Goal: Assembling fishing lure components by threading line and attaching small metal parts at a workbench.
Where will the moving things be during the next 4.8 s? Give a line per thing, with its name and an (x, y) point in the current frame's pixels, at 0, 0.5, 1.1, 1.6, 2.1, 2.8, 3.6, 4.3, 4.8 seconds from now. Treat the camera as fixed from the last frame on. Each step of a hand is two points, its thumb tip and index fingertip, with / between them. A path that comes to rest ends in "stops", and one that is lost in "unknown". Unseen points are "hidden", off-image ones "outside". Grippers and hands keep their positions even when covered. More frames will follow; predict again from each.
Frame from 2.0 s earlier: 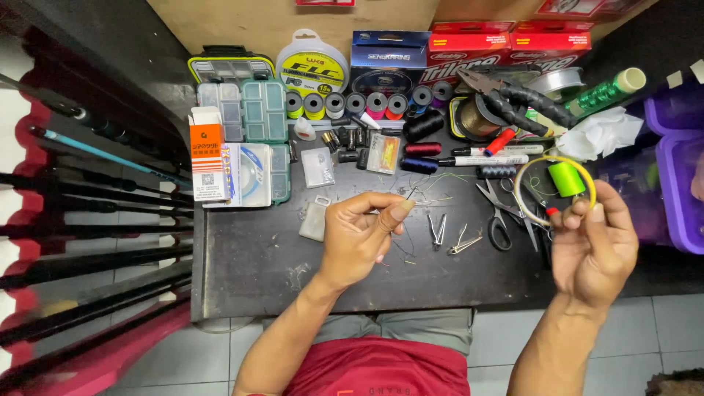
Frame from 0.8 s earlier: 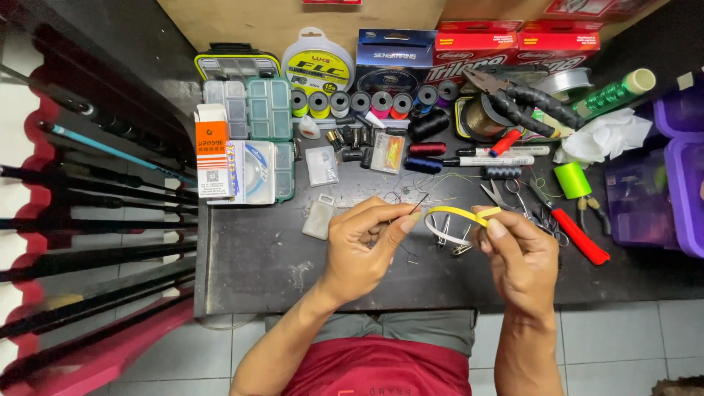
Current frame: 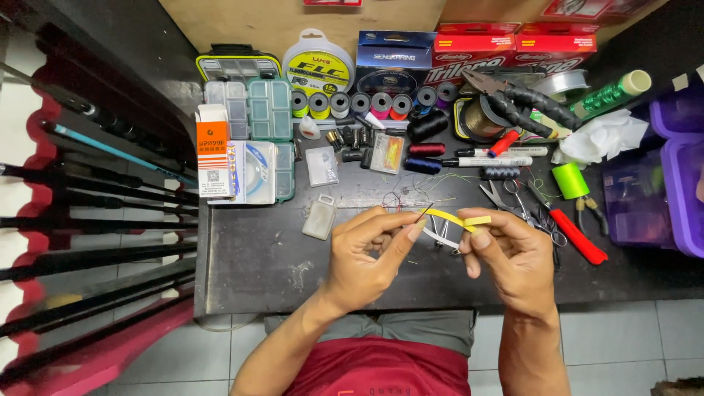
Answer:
thin dark fishing rod section: (424, 212) (423, 213) (429, 218) (431, 221) (433, 224) (431, 224) (428, 223) stops
left hand: (415, 227)/(420, 214) (416, 228)/(419, 211) (420, 229)/(427, 215) (422, 233)/(430, 214) (421, 232)/(435, 214) (421, 232)/(434, 212) (419, 233)/(429, 211) (417, 237)/(411, 194) (424, 236)/(426, 212)
right hand: (475, 233)/(463, 211) (475, 235)/(457, 217) (464, 231)/(460, 227) (454, 229)/(457, 240) (452, 228)/(455, 239) stops

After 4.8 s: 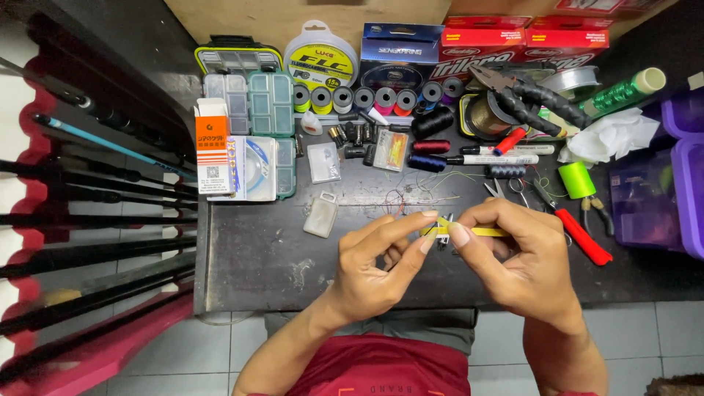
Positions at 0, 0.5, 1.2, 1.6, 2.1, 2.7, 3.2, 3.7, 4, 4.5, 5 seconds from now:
yellow tape roll: (471, 231) (470, 229) (461, 233) (460, 232) (461, 232) (462, 230) (462, 231) (462, 232) (463, 233) (459, 232) (455, 232)
left hand: (429, 239)/(431, 215) (428, 239)/(434, 219) (416, 245)/(431, 218) (412, 244)/(427, 218) (415, 247)/(429, 221) (418, 249)/(431, 221) (415, 248)/(430, 222) (417, 248)/(432, 222) (413, 249)/(428, 223) (413, 247)/(425, 233) (412, 246)/(426, 236)
right hand: (454, 229)/(458, 240) (454, 226)/(458, 237) (445, 231)/(444, 237) (443, 229)/(443, 233) (443, 231)/(442, 235) (444, 229)/(443, 231) (445, 231)/(444, 231) (447, 232)/(444, 232) (450, 233)/(447, 231) (445, 229)/(443, 227) (444, 228)/(439, 226)

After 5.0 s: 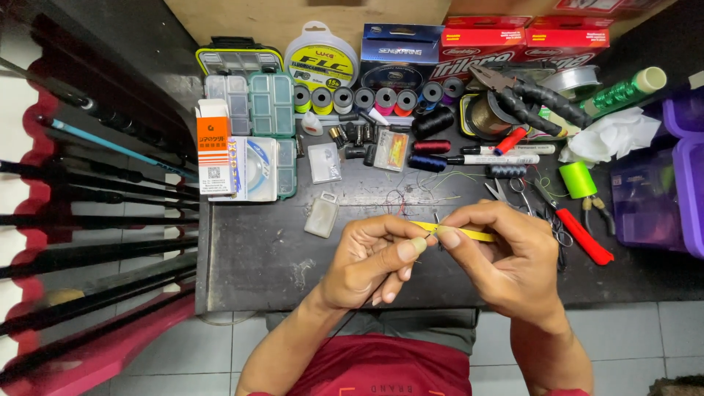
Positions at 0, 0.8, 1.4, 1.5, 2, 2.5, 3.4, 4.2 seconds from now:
left hand: (412, 246)/(426, 235) (412, 242)/(429, 238) (412, 236)/(434, 245) (412, 237)/(433, 246) (416, 240)/(433, 227) (424, 241)/(432, 219) stops
right hand: (443, 227)/(439, 225) (442, 230)/(439, 230) (440, 229)/(435, 232) (438, 228)/(434, 231) (446, 227)/(444, 227) (450, 229)/(448, 227) stops

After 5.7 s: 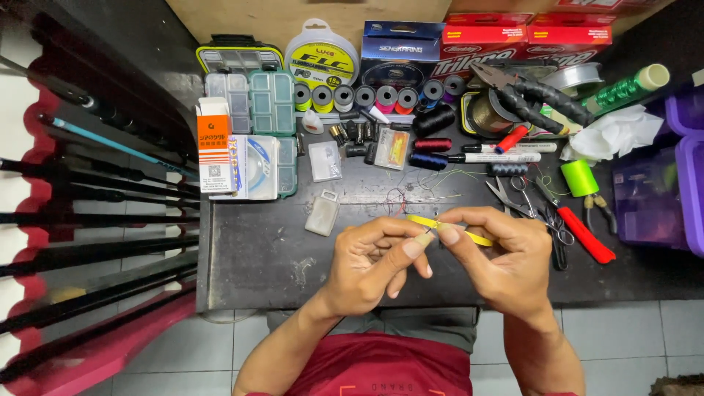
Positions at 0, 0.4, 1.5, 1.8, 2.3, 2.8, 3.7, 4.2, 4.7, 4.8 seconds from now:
yellow tape roll: (450, 230) (449, 230) (452, 231) (453, 233) (451, 235) (451, 245) (406, 279) (405, 273) (404, 267) (404, 267)
thin dark fishing rod section: (430, 230) (433, 232) (436, 232) (432, 232) (427, 236) (418, 240) (370, 270) (366, 267) (375, 264) (375, 263)
black thread snips: (558, 246) (558, 246) (558, 246) (558, 246) (558, 246) (558, 246) (565, 255) (568, 258) (574, 279) (577, 282)
left hand: (417, 242)/(430, 235) (416, 244)/(433, 240) (436, 233)/(438, 222) (432, 231)/(433, 225) (430, 239)/(424, 228) (426, 245)/(424, 238) (390, 271)/(384, 271) (388, 271)/(382, 268) (394, 266)/(387, 265) (394, 266)/(387, 263)
right hand: (446, 228)/(440, 224) (446, 231)/(436, 236) (447, 230)/(439, 238) (446, 231)/(436, 237) (440, 234)/(433, 240) (479, 234)/(455, 224) (573, 235)/(567, 227) (553, 254)/(566, 237) (577, 285)/(592, 260) (590, 291)/(592, 259)

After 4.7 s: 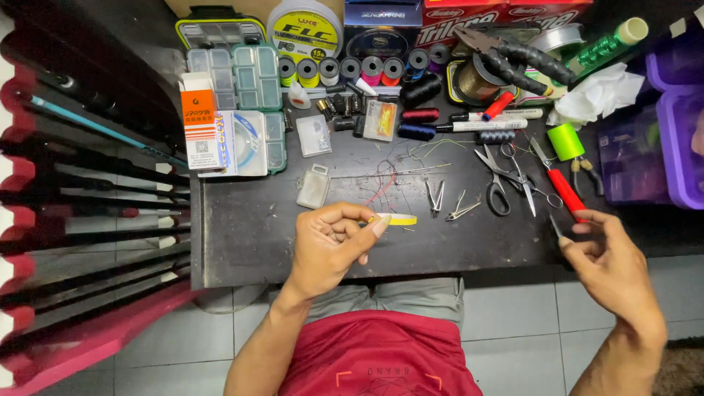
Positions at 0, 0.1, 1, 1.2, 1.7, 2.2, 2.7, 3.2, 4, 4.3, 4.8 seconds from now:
yellow tape roll: (393, 220) (394, 219) (413, 211) (412, 211) (415, 212) (411, 210) (413, 205) (512, 168) stops
thin dark fishing rod section: (365, 224) (366, 223) (380, 214) (383, 214) (381, 219) (376, 218) (380, 220) (390, 197) (417, 200) (416, 203) (413, 214)
black thread snips: (562, 236) (565, 239) (458, 203) (431, 197) (434, 197) (515, 182) (533, 201) stops
left hand: (384, 225)/(377, 226) (384, 224)/(378, 223) (408, 217)/(402, 214) (409, 218)/(407, 213) (409, 218)/(408, 216) (404, 215)/(402, 214) (404, 220)/(403, 200) (386, 209)/(388, 203) (408, 205)/(415, 201) (410, 211)/(416, 207) (402, 230)/(408, 221)
right hand: (566, 243)/(579, 218) (578, 248)/(580, 217) (457, 219)/(451, 191) (435, 210)/(439, 184) (433, 206)/(451, 185) (506, 194)/(518, 177) (433, 228)/(425, 225) (488, 181)/(483, 176) (422, 196)/(410, 193) (423, 199)/(414, 197) (425, 204)/(425, 198)

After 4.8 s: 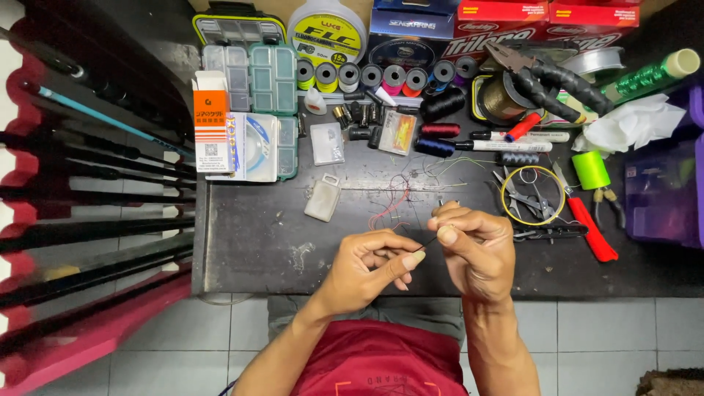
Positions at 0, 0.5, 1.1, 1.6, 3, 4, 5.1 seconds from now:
thin dark fishing rod section: (428, 243) (418, 233) (387, 226) (385, 238) (424, 163) (427, 156) (406, 213)
left hand: (415, 260)/(422, 250) (408, 252)/(414, 233) (379, 245)/(385, 237) (376, 256)/(382, 250) (413, 184)/(423, 170) (414, 178)/(425, 161) (274, 306)/(291, 281)
right hand: (442, 234)/(442, 227) (431, 221)/(431, 214) (438, 228)/(436, 217) (407, 259)/(410, 252) (515, 149)/(529, 91) (430, 221)/(429, 221) outside/(624, 13)

